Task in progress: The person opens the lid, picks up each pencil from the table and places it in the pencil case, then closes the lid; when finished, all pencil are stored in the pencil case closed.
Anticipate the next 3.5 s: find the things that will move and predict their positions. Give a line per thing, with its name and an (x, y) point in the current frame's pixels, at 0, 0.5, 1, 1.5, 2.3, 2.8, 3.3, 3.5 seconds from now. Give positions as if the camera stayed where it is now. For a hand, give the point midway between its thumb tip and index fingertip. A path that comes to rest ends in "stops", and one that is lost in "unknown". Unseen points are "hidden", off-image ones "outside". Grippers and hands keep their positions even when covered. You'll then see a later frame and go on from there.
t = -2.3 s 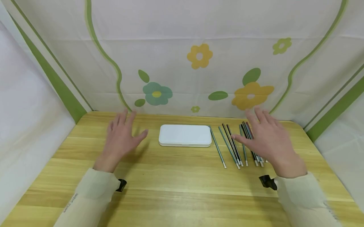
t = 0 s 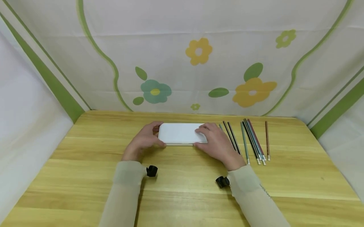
right hand: (195, 139) (191, 139) (185, 140) (186, 141) (188, 143) (181, 139) (186, 136) (188, 130)

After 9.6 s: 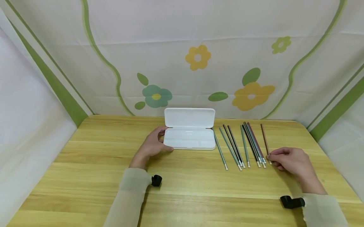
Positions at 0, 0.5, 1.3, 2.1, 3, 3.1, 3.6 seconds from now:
red pencil: (266, 143) (262, 144) (263, 139) (252, 130) (241, 131) (238, 130) (218, 128)
right hand: (271, 157) (270, 158) (270, 154) (266, 147) (259, 145) (256, 143) (239, 135)

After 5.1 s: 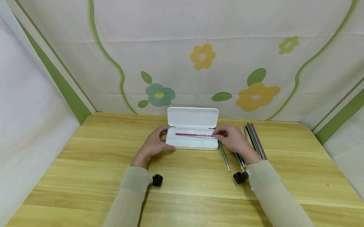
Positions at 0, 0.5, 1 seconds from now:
right hand: (216, 137) (209, 137) (207, 137)

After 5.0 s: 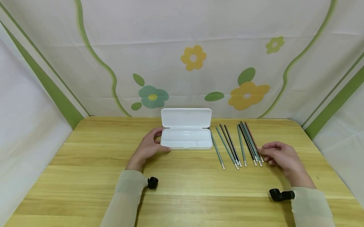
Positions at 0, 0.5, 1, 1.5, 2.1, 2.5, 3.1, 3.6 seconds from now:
red pencil: (254, 141) (255, 142) (253, 142) (253, 142) (254, 143) (257, 142) (258, 137) (259, 130)
right hand: (261, 150) (260, 152) (257, 154) (258, 156) (259, 155) (261, 152) (264, 146) (268, 141)

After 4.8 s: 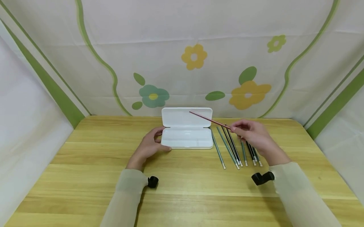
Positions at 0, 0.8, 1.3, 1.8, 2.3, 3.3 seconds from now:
red pencil: (212, 120) (196, 130) (192, 132) (187, 132) (186, 132) (186, 135)
right hand: (232, 129) (213, 130) (208, 131) (202, 132) (201, 133) (201, 135)

